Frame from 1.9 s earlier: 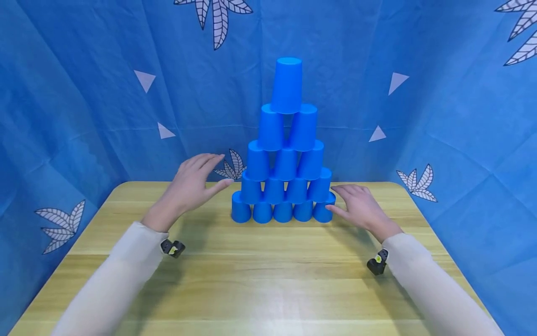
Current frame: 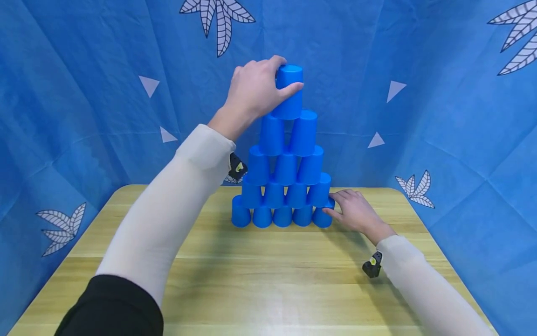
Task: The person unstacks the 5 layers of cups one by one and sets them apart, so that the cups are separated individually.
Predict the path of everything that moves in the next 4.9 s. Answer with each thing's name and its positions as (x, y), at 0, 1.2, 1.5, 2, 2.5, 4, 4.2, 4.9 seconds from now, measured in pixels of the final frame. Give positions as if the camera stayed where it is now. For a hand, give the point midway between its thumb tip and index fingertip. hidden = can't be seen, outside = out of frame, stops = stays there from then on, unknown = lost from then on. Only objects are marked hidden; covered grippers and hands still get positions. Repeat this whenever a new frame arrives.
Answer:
blue plastic cup: (289, 92) (228, 117) (216, 134) (206, 168) (206, 193) (212, 196) stops
left hand: (294, 73) (229, 101) (216, 119) (209, 157) (209, 183) (213, 187) (214, 185) (228, 168)

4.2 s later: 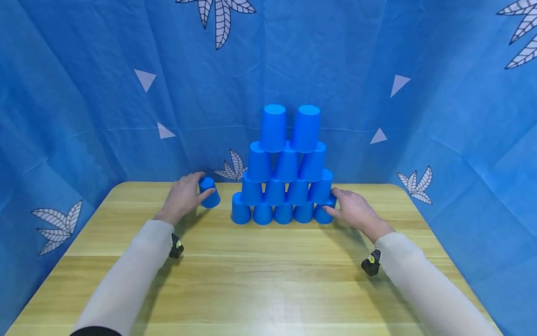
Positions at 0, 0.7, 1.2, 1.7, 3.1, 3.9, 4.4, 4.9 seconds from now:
blue plastic cup: (274, 128) (274, 128) (274, 128) (274, 128) (251, 124) (204, 147) (186, 167) (181, 180)
left hand: (211, 181) (226, 163) (247, 140) (270, 114) (256, 107) (206, 132) (191, 154) (185, 168)

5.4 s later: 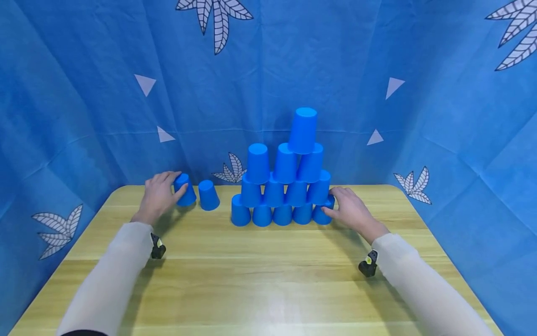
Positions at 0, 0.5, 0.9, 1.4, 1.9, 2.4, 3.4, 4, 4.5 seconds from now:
blue plastic cup: (185, 189) (188, 193) (190, 195) stops
left hand: (186, 179) (191, 183) (193, 185) (194, 186) (195, 177) (215, 159) (281, 126) (310, 115) (315, 116)

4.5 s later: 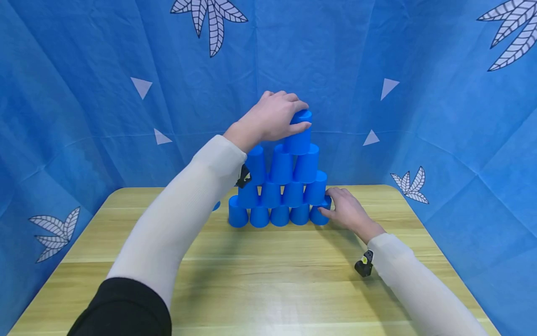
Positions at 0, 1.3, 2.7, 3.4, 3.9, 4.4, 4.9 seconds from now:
blue plastic cup: (298, 133) (228, 129) (165, 175) (161, 189) (167, 195) (169, 196) (171, 200)
left hand: (310, 117) (235, 112) (170, 163) (167, 179) (172, 185) (174, 186) (175, 181)

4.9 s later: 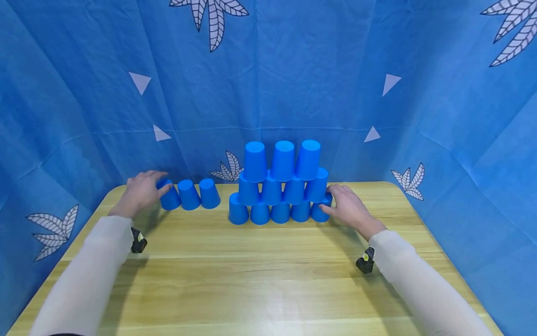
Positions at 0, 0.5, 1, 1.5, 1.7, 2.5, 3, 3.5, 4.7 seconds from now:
blue plastic cup: (255, 161) (255, 161) (255, 161) (255, 161) (255, 161) (256, 162) (249, 156) (225, 151) (169, 171)
left hand: (174, 180) (184, 169) (207, 160) (231, 155) (242, 152) (262, 149) (257, 143) (231, 139) (173, 160)

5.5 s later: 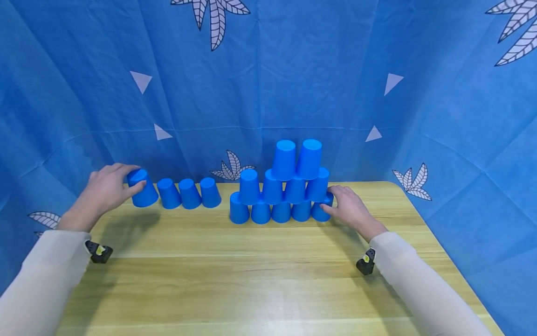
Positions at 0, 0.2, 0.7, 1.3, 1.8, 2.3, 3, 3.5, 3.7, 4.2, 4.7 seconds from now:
left hand: (146, 175) (144, 178) (145, 184) (149, 183) (152, 184) (156, 178) (183, 169) (208, 162) (221, 159) (251, 150) (276, 148)

